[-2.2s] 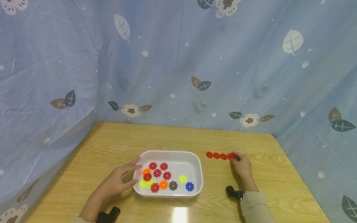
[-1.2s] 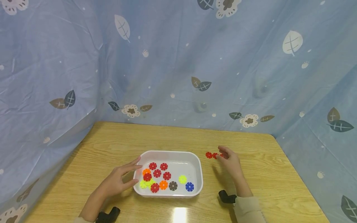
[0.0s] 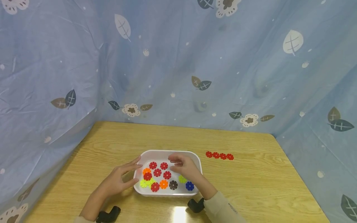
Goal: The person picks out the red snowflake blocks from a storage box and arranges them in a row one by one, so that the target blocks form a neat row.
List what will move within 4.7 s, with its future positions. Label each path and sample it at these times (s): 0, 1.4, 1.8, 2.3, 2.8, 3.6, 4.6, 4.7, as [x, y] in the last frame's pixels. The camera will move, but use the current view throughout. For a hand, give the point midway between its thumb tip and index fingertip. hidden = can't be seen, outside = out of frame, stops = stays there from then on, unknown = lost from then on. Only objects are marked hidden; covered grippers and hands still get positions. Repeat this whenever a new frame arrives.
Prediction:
red snowflake block: [167, 175] [167, 175] [167, 174] [167, 174] [166, 172] [186, 158] [230, 155] [232, 155]
right hand: [170, 163] [166, 177] [166, 178] [166, 177] [165, 174] [186, 159] [232, 155] [235, 155]

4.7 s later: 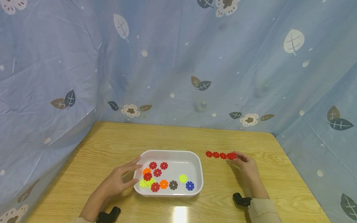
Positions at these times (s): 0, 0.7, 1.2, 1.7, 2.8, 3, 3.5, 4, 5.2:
right hand: [235, 155] [241, 156] [242, 158] [231, 150] [166, 168] [159, 174] [153, 186] [153, 189] [153, 190]

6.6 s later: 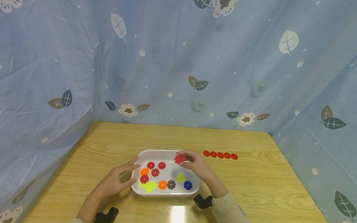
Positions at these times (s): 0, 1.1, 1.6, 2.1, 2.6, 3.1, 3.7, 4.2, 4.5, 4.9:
red snowflake block: [178, 159] [207, 159] [207, 161] stops
right hand: [179, 160] [208, 160] [208, 162] [209, 161] [204, 156] [184, 159] [161, 160] [161, 163] [161, 166] [161, 168]

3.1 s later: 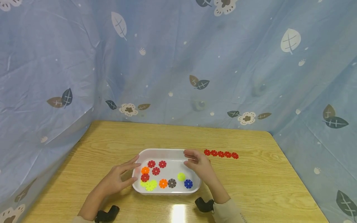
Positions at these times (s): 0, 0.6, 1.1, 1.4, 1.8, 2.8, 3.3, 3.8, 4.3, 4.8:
red snowflake block: [162, 164] [162, 164] [162, 164] [162, 164] [163, 166] [165, 166] [167, 162] [190, 158] [210, 154] [214, 157]
right hand: [185, 158] [162, 160] [162, 163] [161, 165] [162, 168] [163, 168] [167, 163] [192, 159] [211, 155] [216, 157]

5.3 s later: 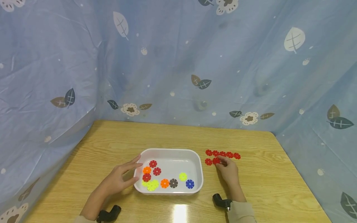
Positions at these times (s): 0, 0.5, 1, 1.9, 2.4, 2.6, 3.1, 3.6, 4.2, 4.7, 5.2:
red snowflake block: [157, 171] [157, 171] [157, 171] [157, 171] [157, 171] [157, 171] [157, 171] [157, 171] [158, 170] [161, 166] [171, 160]
right hand: [219, 161] [220, 160] [214, 156] [174, 158] [158, 161] [157, 164] [156, 171] [156, 173] [158, 173] [161, 168] [171, 160]

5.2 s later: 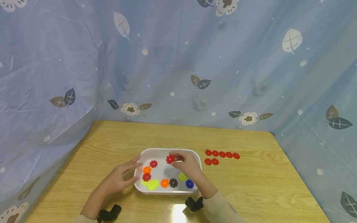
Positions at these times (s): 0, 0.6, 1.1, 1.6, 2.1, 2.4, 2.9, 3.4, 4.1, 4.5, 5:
red snowflake block: [171, 159] [209, 154] [222, 158] [223, 162] stops
right hand: [170, 160] [209, 155] [223, 158] [226, 162] [228, 162] [229, 161] [223, 157] [204, 157] [163, 161] [149, 167] [147, 174]

